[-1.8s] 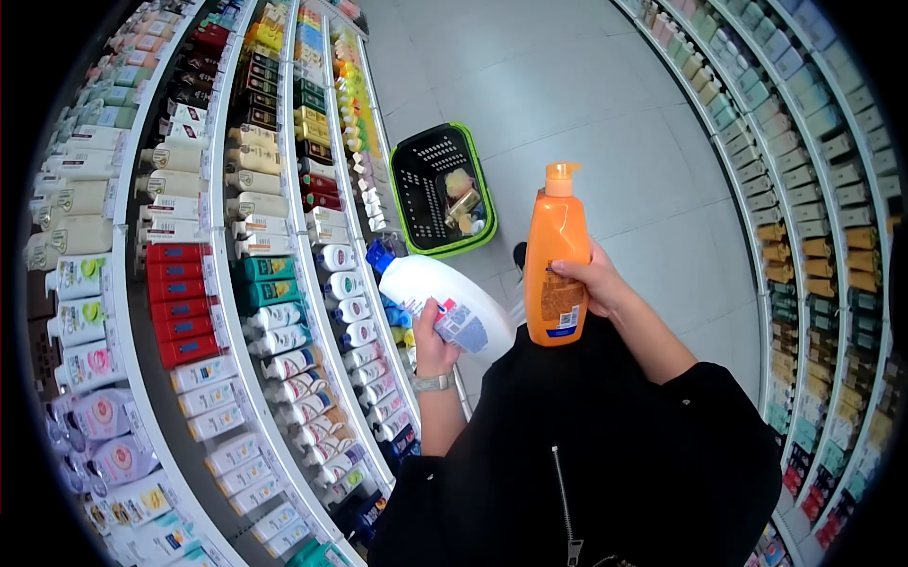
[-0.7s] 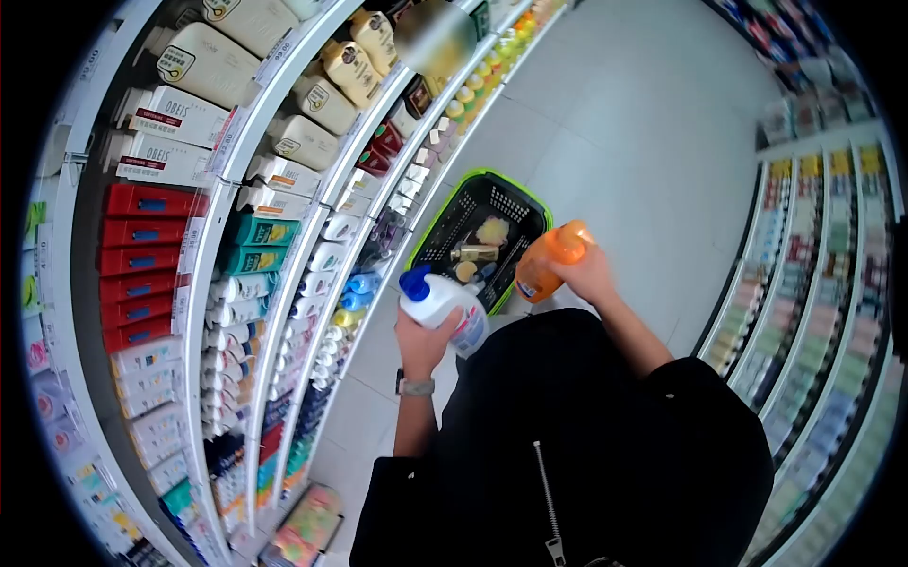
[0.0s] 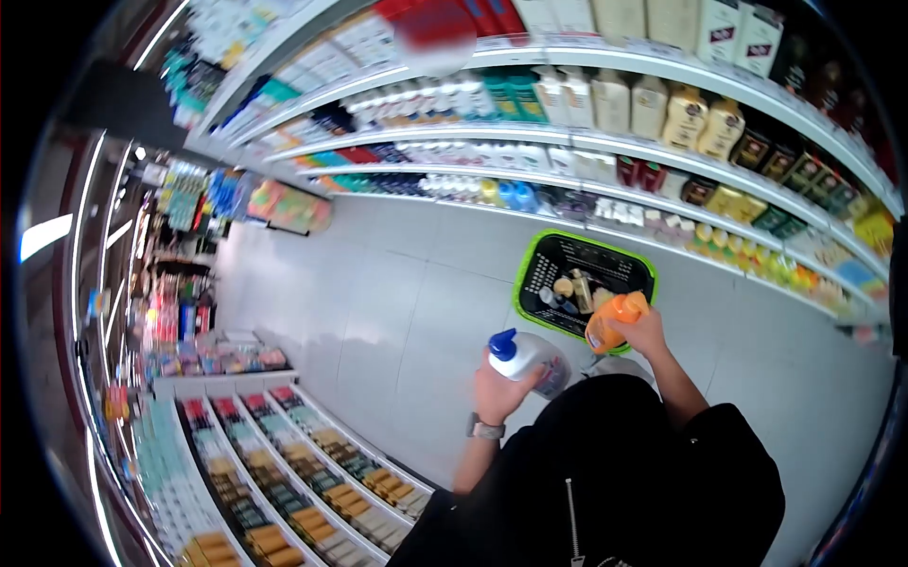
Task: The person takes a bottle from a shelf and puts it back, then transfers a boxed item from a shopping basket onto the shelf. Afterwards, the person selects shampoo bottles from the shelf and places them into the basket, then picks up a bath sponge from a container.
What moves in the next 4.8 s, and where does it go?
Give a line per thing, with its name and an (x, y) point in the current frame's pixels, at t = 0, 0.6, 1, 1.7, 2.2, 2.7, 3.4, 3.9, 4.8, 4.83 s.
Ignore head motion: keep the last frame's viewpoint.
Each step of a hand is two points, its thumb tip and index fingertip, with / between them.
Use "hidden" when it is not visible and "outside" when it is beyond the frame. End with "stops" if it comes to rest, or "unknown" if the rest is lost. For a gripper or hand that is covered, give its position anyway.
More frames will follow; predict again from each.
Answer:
white pump bottle with blue cap: (526, 360) (546, 463) (574, 425) (617, 318) (600, 315) (596, 313) (588, 313) stops
orange pump bottle: (614, 322) (622, 414) (651, 369) (654, 268) (625, 273) (617, 277) (618, 295) stops
left hand: (544, 367)/(511, 338) (557, 471)/(527, 457) (589, 431)/(557, 426) (624, 315)/(601, 327) (604, 309)/(593, 327) (604, 307)/(592, 321) (616, 320)/(616, 335) (606, 362)/(612, 365) (631, 441)/(630, 440) (639, 447)/(634, 446)
right hand: (611, 322)/(622, 306) (613, 427)/(619, 406) (646, 378)/(652, 356) (653, 274)/(649, 259) (627, 276)/(625, 262) (613, 282)/(617, 268) (620, 298)/(629, 292) (677, 277)/(680, 278) (701, 310)/(701, 311) (700, 312)/(700, 313)

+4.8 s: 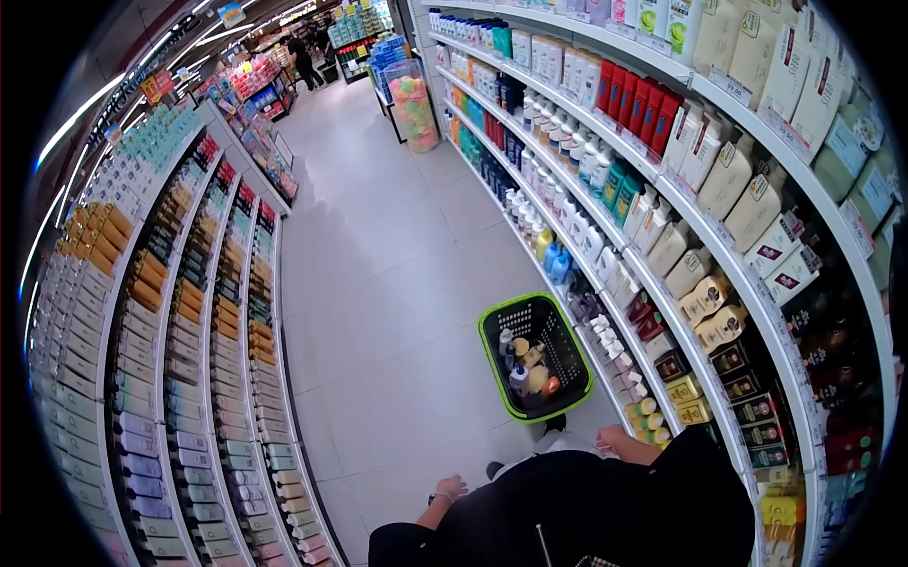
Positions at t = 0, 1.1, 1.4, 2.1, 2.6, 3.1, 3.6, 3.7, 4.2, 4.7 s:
left hand: (464, 483)/(460, 481) (437, 503)/(439, 505) (415, 475)/(414, 474) (383, 399)/(384, 403) (358, 346)/(358, 355) (360, 337)/(362, 335) (352, 304)/(355, 307) (352, 304)/(353, 308) (370, 281)/(369, 286) (380, 255)/(380, 262)
right hand: (596, 435)/(596, 436) (553, 425)/(554, 426) (528, 394)/(527, 398) (534, 387)/(534, 391) (494, 366)/(494, 370) (441, 366)/(439, 372) (467, 281)/(466, 286) (488, 306)/(487, 311) (492, 290)/(487, 293) (487, 309)/(481, 310)

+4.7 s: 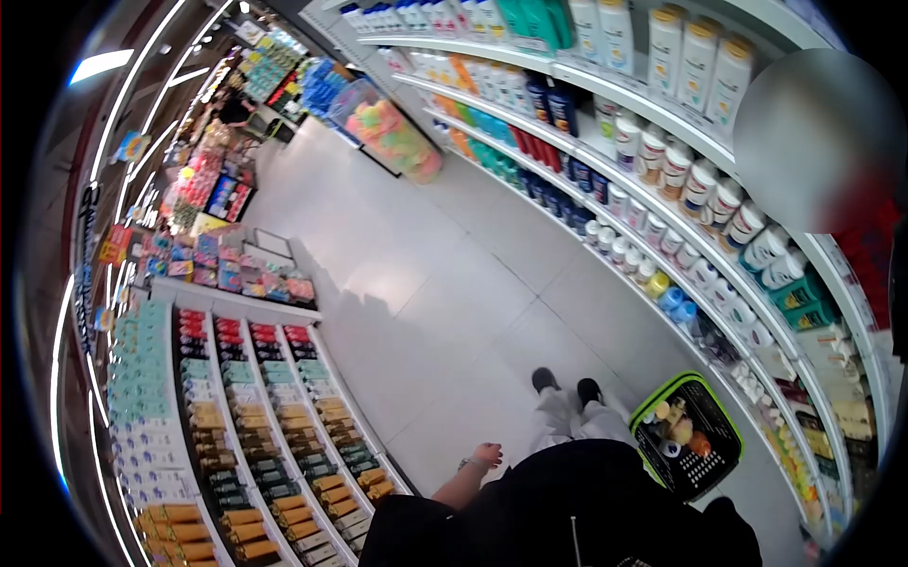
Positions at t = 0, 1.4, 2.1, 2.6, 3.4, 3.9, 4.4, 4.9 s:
left hand: (500, 445)/(501, 447) (473, 385)/(484, 395) (439, 288)/(440, 296) (422, 288)/(426, 296) (394, 256)/(399, 264) (389, 247)/(395, 255) (356, 223)/(360, 232) (355, 198)/(358, 207)
right hand: (643, 443)/(637, 446) (598, 289)/(615, 286) (561, 239)/(567, 243) (557, 231)/(565, 240) (476, 169)/(486, 173) (449, 151)/(457, 154) (435, 143)/(442, 146) (435, 142)/(443, 144)

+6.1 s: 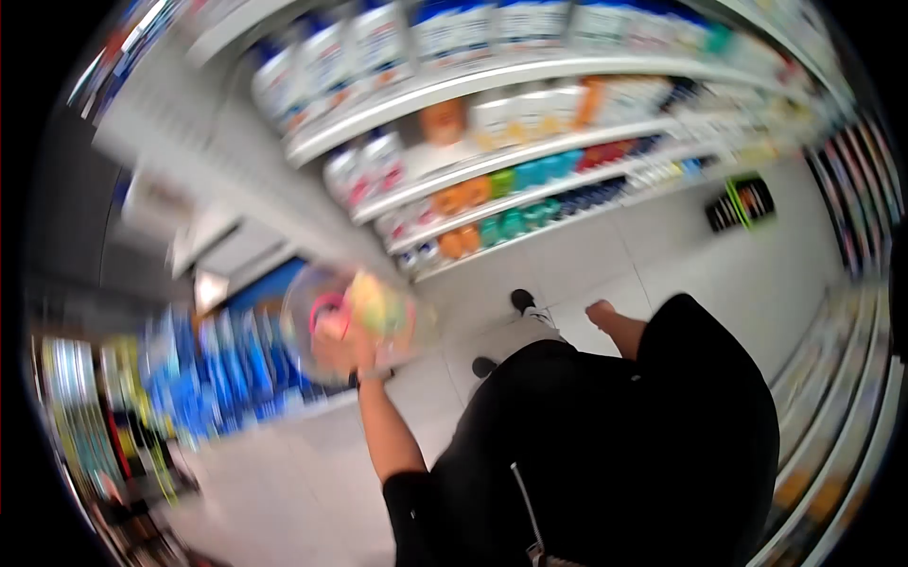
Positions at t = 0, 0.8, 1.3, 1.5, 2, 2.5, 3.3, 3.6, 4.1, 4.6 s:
left hand: (358, 316)/(327, 324) (351, 323)/(338, 336) stops
right hand: (586, 316)/(591, 318) (592, 352)/(592, 352) (568, 300)/(569, 304) (570, 305)/(571, 309) (557, 307)/(560, 310) (565, 312)/(567, 316) (566, 277)/(581, 275) (594, 158)/(581, 165) outside (272, 349)/(209, 453)

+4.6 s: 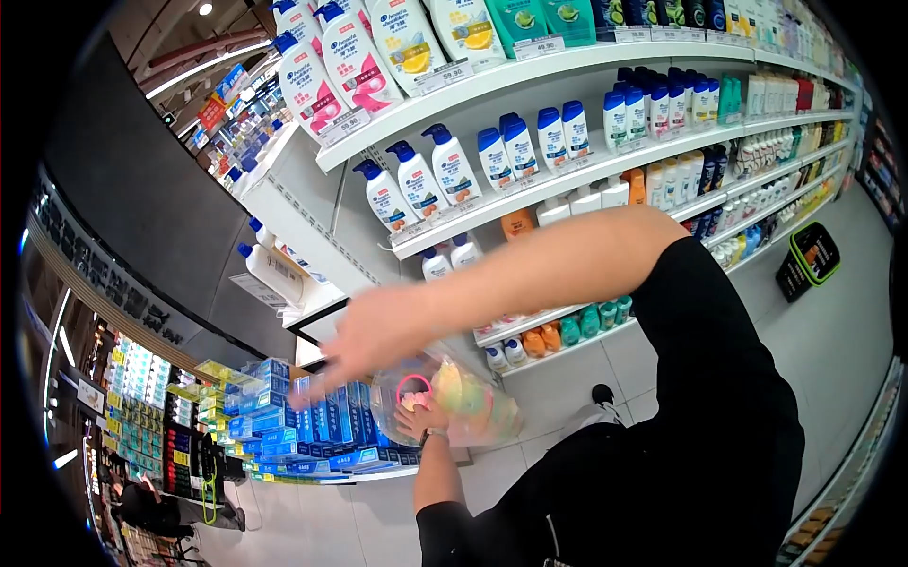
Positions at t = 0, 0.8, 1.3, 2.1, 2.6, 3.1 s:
right hand: (366, 355)/(305, 398) (483, 207)/(429, 216) (604, 164)/(569, 130) (750, 190)/(768, 160) (671, 219)/(683, 188) (557, 256)/(547, 220)

